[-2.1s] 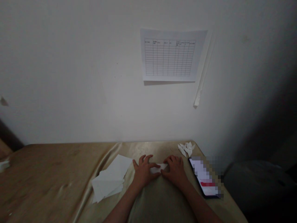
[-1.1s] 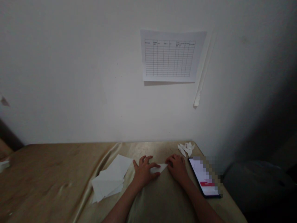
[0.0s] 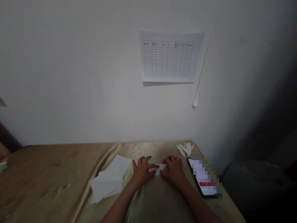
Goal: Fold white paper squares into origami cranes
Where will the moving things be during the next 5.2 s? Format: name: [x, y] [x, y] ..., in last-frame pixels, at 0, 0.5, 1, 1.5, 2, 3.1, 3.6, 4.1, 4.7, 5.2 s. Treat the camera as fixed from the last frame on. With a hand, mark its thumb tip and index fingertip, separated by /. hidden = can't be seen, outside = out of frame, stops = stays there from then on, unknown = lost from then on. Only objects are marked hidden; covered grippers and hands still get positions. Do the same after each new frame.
right hand: [162, 171]/[164, 164] [159, 174]/[163, 164] [165, 167]/[164, 163] [169, 165]/[165, 163] [165, 166]/[162, 164] [165, 166]/[162, 163] [162, 167]/[159, 161] [165, 165]/[163, 159] [157, 178]/[156, 167] [160, 176]/[158, 164]

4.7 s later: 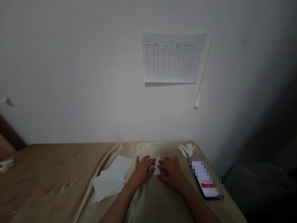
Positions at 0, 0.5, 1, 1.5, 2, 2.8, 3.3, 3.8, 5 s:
left hand: [153, 169]/[156, 162] [152, 170]/[155, 166] [152, 169]/[155, 164] [152, 169]/[154, 166] [155, 176]/[154, 168] [156, 173]/[154, 168] [156, 173]/[153, 168] [156, 173]/[153, 168] [156, 174]/[157, 166]
right hand: [159, 178]/[157, 168] [161, 176]/[159, 165] [161, 173]/[158, 169] [165, 166]/[161, 167] [163, 165]/[162, 166] [162, 164]/[161, 165] [162, 162]/[161, 165] [161, 163]/[161, 164] [163, 165]/[162, 163]

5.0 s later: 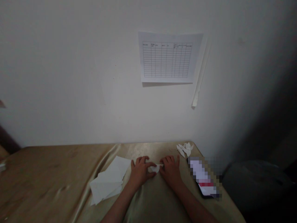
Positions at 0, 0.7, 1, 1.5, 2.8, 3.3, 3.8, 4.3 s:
right hand: [162, 166]/[161, 163] [167, 164]/[163, 162] [167, 164]/[164, 163] [162, 169]/[161, 164] [159, 170]/[160, 164] [163, 166]/[162, 163] [158, 172]/[161, 164] [157, 172]/[161, 164]

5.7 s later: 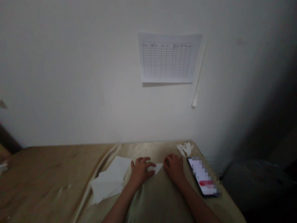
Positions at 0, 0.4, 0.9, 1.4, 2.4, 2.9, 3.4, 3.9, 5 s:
partly folded white origami paper: [156, 168] [156, 168] [156, 168] [155, 168] [156, 167] [155, 168] [155, 169] [155, 161] [155, 165]
left hand: [153, 172]/[155, 167] [153, 173]/[155, 166] [153, 172]/[155, 166] [149, 167]/[150, 164] [154, 173]/[150, 160] [152, 174]/[149, 166] [151, 172]/[152, 164] [151, 167]/[152, 160] [157, 170]/[156, 165]
right hand: [166, 161]/[166, 161] [163, 167]/[163, 162] [158, 174]/[161, 163] [163, 166]/[161, 163] [159, 171]/[161, 164] [158, 173]/[161, 164] [161, 170]/[159, 166] [163, 163]/[163, 163] [159, 166]/[158, 166]

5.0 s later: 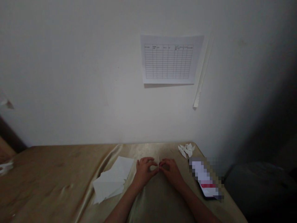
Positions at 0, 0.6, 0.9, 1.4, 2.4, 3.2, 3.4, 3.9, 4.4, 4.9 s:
left hand: [158, 171]/[158, 166] [158, 171]/[157, 167] [157, 172]/[157, 166] [155, 173]/[156, 164] [152, 173]/[156, 168] [157, 176]/[158, 168] [157, 174]/[158, 168] stops
right hand: [160, 167]/[159, 167] [160, 167]/[160, 164] [162, 167]/[161, 162] [164, 167]/[161, 158] [164, 173]/[158, 170] [164, 168]/[161, 165] [166, 165]/[163, 163] [167, 165]/[164, 164] stops

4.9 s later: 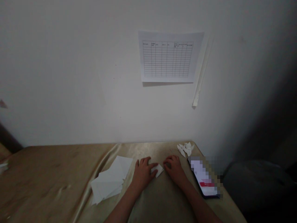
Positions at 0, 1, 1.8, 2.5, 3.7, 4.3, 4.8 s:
left hand: [156, 171]/[158, 164] [157, 171]/[158, 163] [157, 170]/[158, 161] [157, 173]/[157, 162] [157, 175]/[156, 163] [157, 172]/[157, 163] [155, 171]/[154, 169]

